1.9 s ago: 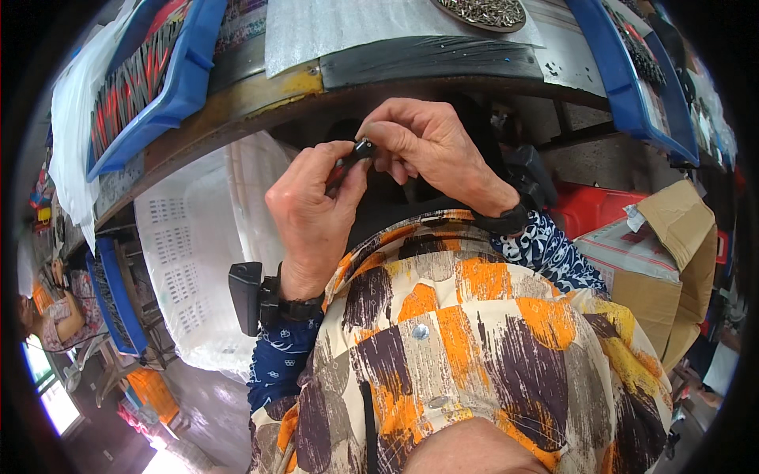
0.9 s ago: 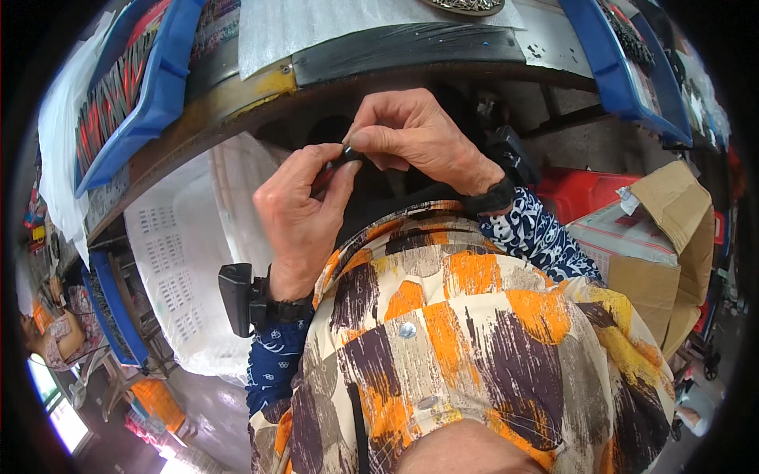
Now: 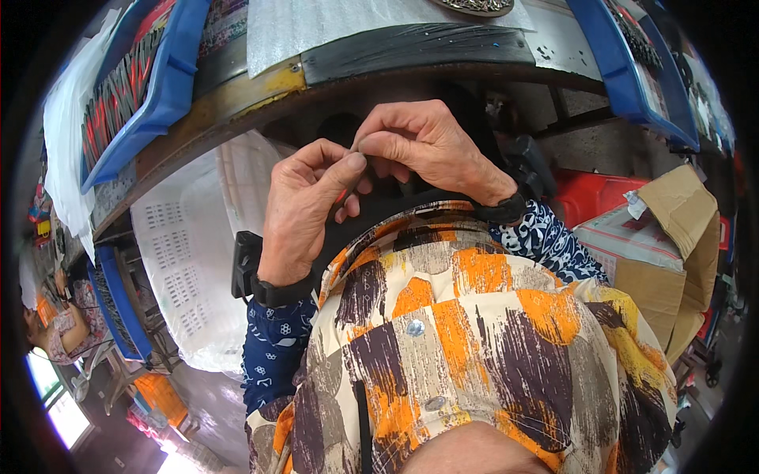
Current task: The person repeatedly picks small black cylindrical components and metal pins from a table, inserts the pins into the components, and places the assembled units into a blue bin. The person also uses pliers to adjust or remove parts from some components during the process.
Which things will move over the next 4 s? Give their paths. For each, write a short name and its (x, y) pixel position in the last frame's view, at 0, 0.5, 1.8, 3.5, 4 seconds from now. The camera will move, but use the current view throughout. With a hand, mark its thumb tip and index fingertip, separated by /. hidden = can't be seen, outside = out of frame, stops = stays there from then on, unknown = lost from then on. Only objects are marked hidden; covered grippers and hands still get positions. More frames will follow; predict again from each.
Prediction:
black and red drawing compass: (347, 184) (361, 179) (357, 178) (322, 74) outside
left hand: (360, 155)/(360, 164) (367, 164)/(359, 176) (364, 148)/(364, 160) (321, 99)/(317, 79) outside
right hand: (367, 143)/(359, 153) (370, 148)/(367, 162) (371, 133)/(365, 145) (378, 39)/(358, 39) outside

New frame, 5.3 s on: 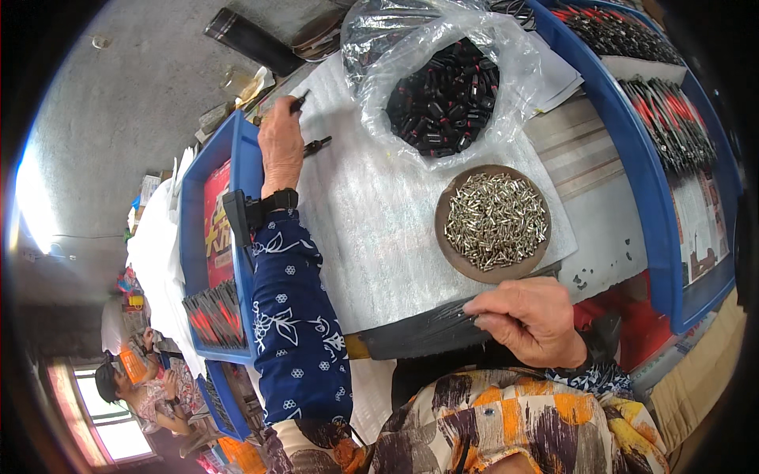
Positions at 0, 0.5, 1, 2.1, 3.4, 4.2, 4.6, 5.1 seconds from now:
black and red drawing compass: (293, 108) (379, 253) (421, 342) (449, 363) (435, 335) (410, 331) (412, 330) (433, 337)
small metal pin: hidden hidden hidden hidden hidden hidden (526, 211) (462, 314)
left hand: (297, 111)/(293, 99) (366, 230)/(366, 216) (421, 332)/(422, 315) (433, 357)/(457, 338) (434, 332)/(437, 313) (408, 331)/(406, 310) (407, 325)/(407, 308) (431, 335)/(433, 315)
right hand: (477, 321)/(476, 305) (475, 280)/(463, 271) (440, 314)/(424, 276) (462, 348)/(447, 328) (526, 229)/(525, 217) (529, 221)/(529, 211) (530, 218)/(532, 203) (474, 316)/(467, 307)

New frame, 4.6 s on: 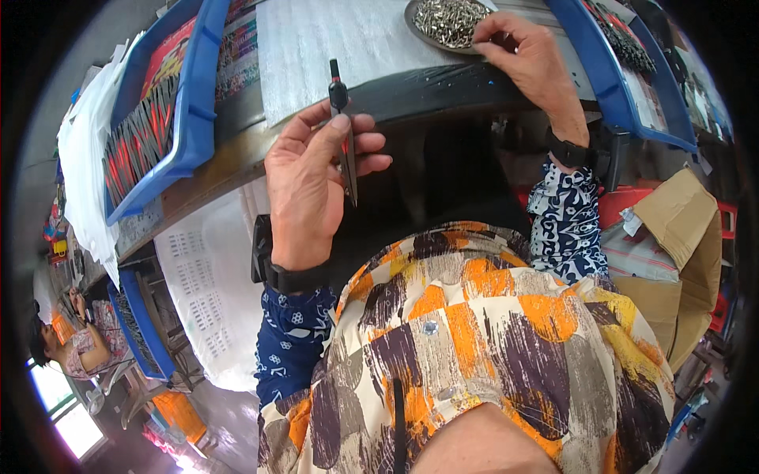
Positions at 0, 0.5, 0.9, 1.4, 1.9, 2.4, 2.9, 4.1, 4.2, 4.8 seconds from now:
black and red drawing compass: (344, 130) (369, 136) (376, 140) (376, 133) (385, 138) (393, 138) (380, 139) stops
small metal pin: (473, 45) (408, 85) (382, 112) (384, 114) hidden hidden hidden hidden hidden hidden
left hand: (340, 116)/(341, 105) (369, 125)/(371, 113) (378, 133)/(380, 116) (379, 136)/(377, 115) (387, 138)/(386, 120) (394, 133)/(395, 118) (382, 132)/(383, 118) (383, 142)/(382, 125) stops
right hand: (478, 49)/(479, 40) (422, 91)/(414, 76) (392, 118)/(395, 105) (392, 115)/(399, 105) (391, 112)/(386, 106) (396, 106)/(397, 110) (458, 57)/(460, 41) (400, 120)/(403, 108) (398, 121)/(401, 109) (399, 124)/(408, 115)

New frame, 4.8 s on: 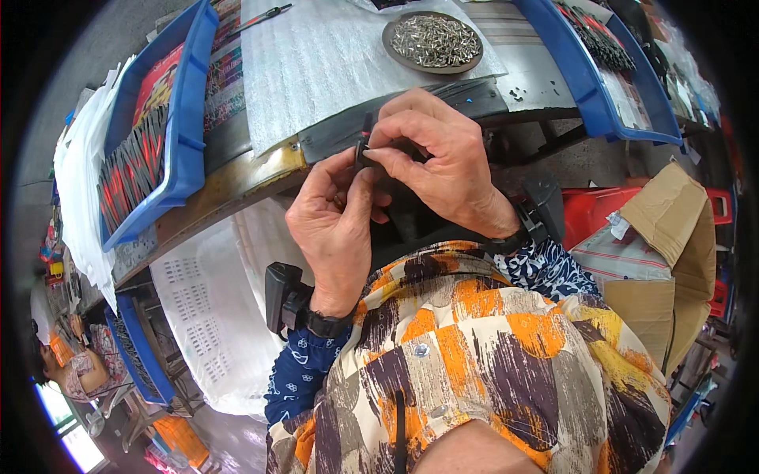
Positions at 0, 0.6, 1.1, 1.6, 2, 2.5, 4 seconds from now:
black and red drawing compass: (361, 164) (371, 177) (373, 181) (376, 180) (374, 179) (376, 176) (368, 205)
left hand: (370, 169)/(363, 151) (375, 178)/(377, 163) (375, 184)/(376, 168) (372, 177)/(374, 166) (372, 177)/(372, 164) (375, 177)/(374, 164) (361, 171)/(368, 187)
right hand: (377, 151)/(386, 141) (371, 156)/(367, 150) (368, 153)/(372, 161) (369, 146)/(370, 157) (370, 148)/(369, 159) (367, 144)/(372, 156) (371, 153)/(365, 165)

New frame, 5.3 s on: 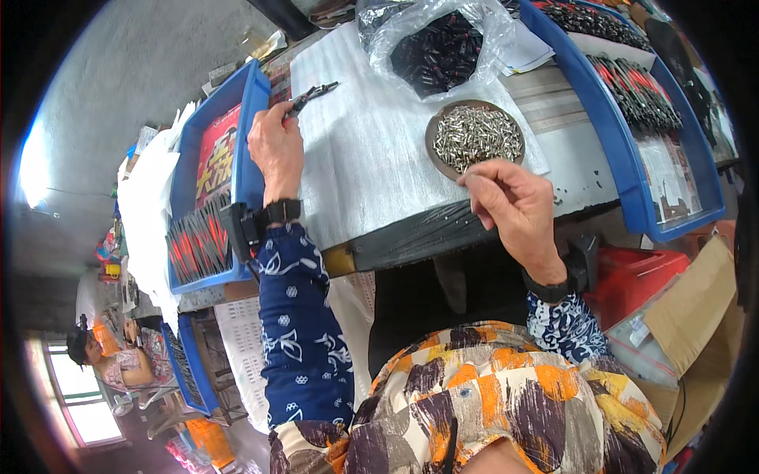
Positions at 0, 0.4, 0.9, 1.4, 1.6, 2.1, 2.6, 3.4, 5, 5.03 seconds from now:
black and red drawing compass: (292, 109) (298, 77) (298, 72) (305, 70) (303, 63) stops
black and red drawing compass: (313, 95) (313, 95) (313, 95) (313, 95) (313, 95) (306, 99) (306, 73) (304, 61) stops
left hand: (291, 119)/(288, 105) (295, 86)/(296, 75) (294, 79)/(295, 69) (297, 73)/(301, 63) (289, 91)/(296, 84) (298, 108)/(301, 99) (295, 81)/(300, 74) (236, 194)/(237, 200) (198, 210)/(192, 203) (198, 208)/(193, 201)
right hand: (471, 179)/(464, 181) (464, 207)/(462, 204) (460, 247)/(462, 231) (465, 262)/(461, 240) (460, 257)/(463, 237) (460, 253)/(462, 235) (462, 265)/(459, 246) (473, 210)/(465, 207) (518, 256)/(526, 258) (523, 255)/(531, 259)

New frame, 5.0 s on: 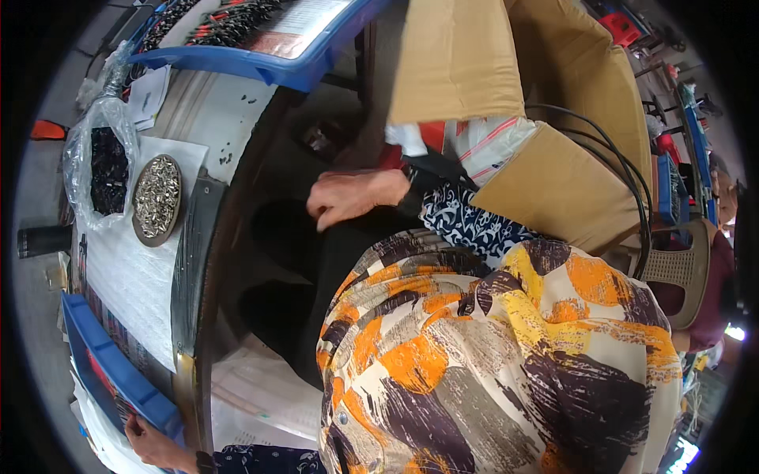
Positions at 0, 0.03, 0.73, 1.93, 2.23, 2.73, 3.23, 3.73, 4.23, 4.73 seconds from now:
open cardboard box: (528, 118) (528, 118) (529, 139) (543, 145) (534, 131) (559, 53) stops
red plastic stool: (409, 145) (409, 145) (410, 160) (434, 140) (423, 142) (422, 136) (423, 127) (436, 118) stops
grey and red compass legs: (126, 411) (125, 411) (123, 408) (120, 412) (119, 409) (120, 408) (123, 407) (126, 409) (120, 394) (119, 369)
left hand: (136, 419)/(131, 417) (134, 417)/(130, 416) (132, 415)/(128, 413) (126, 414)/(124, 413) (125, 412)/(122, 410) (127, 412)/(124, 412) (130, 413)/(127, 413) (127, 417)/(122, 419) (126, 394)/(121, 389) (128, 377)/(123, 369)
right hand: (319, 223)/(332, 213) (331, 213)/(344, 206) (442, 208)/(438, 195) (471, 233)/(475, 220) (469, 227)/(476, 214) (409, 153)/(420, 155) (420, 138)/(422, 149) (298, 201)/(308, 194) (162, 7)/outside (214, 19)/(218, 9)

